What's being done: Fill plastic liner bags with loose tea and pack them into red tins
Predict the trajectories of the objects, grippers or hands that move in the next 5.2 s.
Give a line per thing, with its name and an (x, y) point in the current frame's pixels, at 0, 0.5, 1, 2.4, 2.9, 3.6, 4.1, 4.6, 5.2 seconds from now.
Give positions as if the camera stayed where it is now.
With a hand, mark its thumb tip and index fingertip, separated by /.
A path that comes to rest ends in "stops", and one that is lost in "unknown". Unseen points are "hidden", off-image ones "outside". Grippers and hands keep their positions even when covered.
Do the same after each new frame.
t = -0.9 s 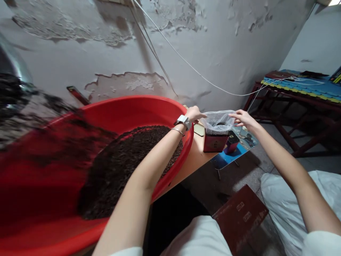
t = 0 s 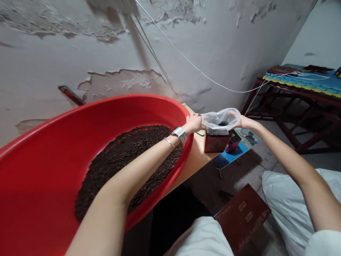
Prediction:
red tea tin: (216, 142) (216, 142) (216, 142) (223, 138) (217, 141) stops
plastic liner bag with tea: (220, 120) (216, 125) (219, 128) (223, 130) (223, 131) (220, 130) (218, 130) hidden hidden
black and gold tin lid: (200, 132) (200, 132) (200, 132) (200, 132) (200, 132) (213, 122) (226, 113) (221, 127) (220, 129)
left hand: (205, 129)/(205, 123) (216, 123)/(215, 125) (223, 140)/(220, 128) (221, 139)/(224, 132) (221, 136)/(223, 133) (220, 142)/(222, 133) (207, 114)/(211, 112) (217, 126)/(214, 121) (216, 144)/(216, 125)
right hand: (227, 130)/(223, 115) (212, 126)/(215, 123) (218, 122)/(216, 121) (225, 123)/(222, 122) (212, 133)/(208, 131) (220, 127)/(218, 125) (235, 111)/(240, 112) (225, 121)/(229, 123) (226, 121)/(225, 124)

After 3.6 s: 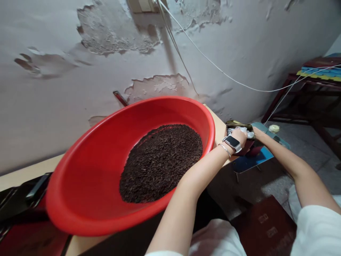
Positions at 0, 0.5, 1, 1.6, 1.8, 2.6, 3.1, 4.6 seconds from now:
red tea tin: (243, 141) (243, 141) (243, 141) (243, 141) (243, 141) (240, 145) (236, 147) (245, 146)
black and gold tin lid: (236, 122) (252, 114) (246, 129) (243, 131) (243, 131) (243, 131) (242, 133) (244, 140)
left hand: (242, 144)/(244, 136) (229, 115)/(233, 113) (240, 128)/(237, 122) (238, 147)/(238, 126) (237, 147)/(238, 126) (238, 149)/(236, 125) (236, 144)/(241, 125) (235, 146)/(233, 144)
right hand: (242, 128)/(240, 126) (262, 112)/(267, 114) (249, 123)/(253, 125) (249, 122)/(248, 126) (249, 122)/(249, 125) (248, 124)/(246, 122) (241, 145)/(247, 125) (239, 148)/(241, 143)

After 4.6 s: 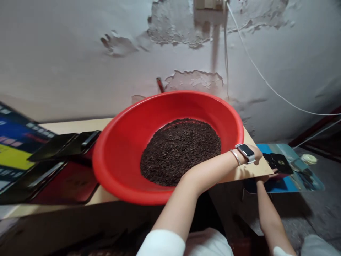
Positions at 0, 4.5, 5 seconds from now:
red tea tin: (266, 167) (290, 170) (290, 170)
black and gold tin lid: (267, 159) hidden (285, 163)
black and gold tin lid: (280, 163) (255, 139) (245, 138)
right hand: (257, 166)/(259, 161) (259, 139)/(262, 140) (260, 137)/(259, 137)

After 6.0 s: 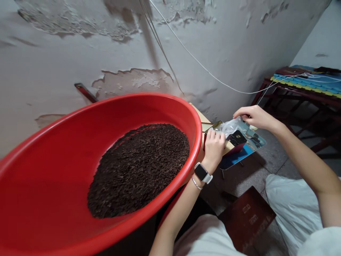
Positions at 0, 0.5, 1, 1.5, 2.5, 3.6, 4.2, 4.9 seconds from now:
red tea tin: (213, 138) (216, 137) (216, 137) (216, 137) (217, 137) (135, 142) (84, 132) (97, 136)
clear plastic liner bag: (229, 128) (226, 134) (220, 128) (221, 131) (220, 135) (179, 83) (80, 121) (97, 126)
left hand: (224, 137)/(224, 138) (221, 143)/(221, 140) (224, 142)/(215, 128) (223, 143)/(211, 128) (225, 147)/(204, 132) (196, 145)/(128, 93) (98, 143)/(52, 133) (107, 146)/(70, 131)
right hand: (241, 119)/(231, 121) (230, 122)/(228, 125) (221, 133)/(217, 124) (218, 119)/(217, 124) (231, 133)/(233, 135) unknown

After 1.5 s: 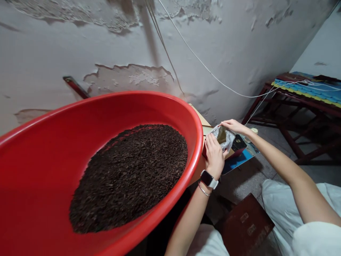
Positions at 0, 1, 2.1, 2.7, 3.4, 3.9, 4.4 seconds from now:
red tea tin: (220, 142) (220, 144) hidden (69, 134) (84, 138) (83, 137) (86, 147)
clear plastic liner bag: (223, 136) (221, 140) (188, 88) (66, 120) (86, 126) (88, 126) (106, 134)
left hand: (224, 148)/(213, 132) (226, 154)/(204, 136) (201, 160)/(120, 95) (86, 145)/(30, 132) (97, 149)/(53, 131) (100, 149)/(56, 130) (114, 156)/(83, 127)
right hand: (220, 123)/(218, 128) (233, 139)/(234, 141) unknown

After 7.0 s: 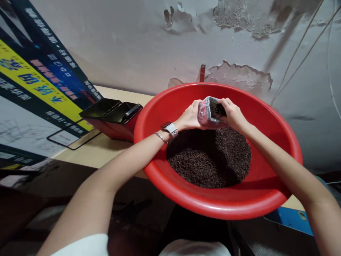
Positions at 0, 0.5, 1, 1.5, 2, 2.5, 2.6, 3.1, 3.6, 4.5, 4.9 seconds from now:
red tea tin: (209, 116) (207, 109) (206, 110) (208, 112) (212, 117) (209, 114) stops
clear plastic liner bag: (212, 111) (210, 104) (209, 103) (210, 106) (216, 113) (212, 108) (212, 109) (213, 109) (213, 110) (213, 111) (212, 108)
left hand: (207, 129)/(206, 103) (204, 122)/(197, 98) (206, 123)/(196, 99) (204, 124)/(196, 102) (208, 130)/(205, 106) (205, 127)/(200, 102) (205, 127)/(200, 102) (205, 128)/(201, 102) (206, 128)/(202, 103) (208, 128)/(204, 104) (207, 128)/(201, 104)
right hand: (217, 115)/(215, 105) (226, 113)/(225, 112) (208, 143)/(207, 133) (218, 137)/(216, 132) (223, 110)/(221, 105) (230, 104)/(229, 106) (224, 120)/(226, 121) (205, 145)/(216, 137) (207, 139)/(209, 137) (206, 103)/(209, 104) (227, 129)/(228, 129)

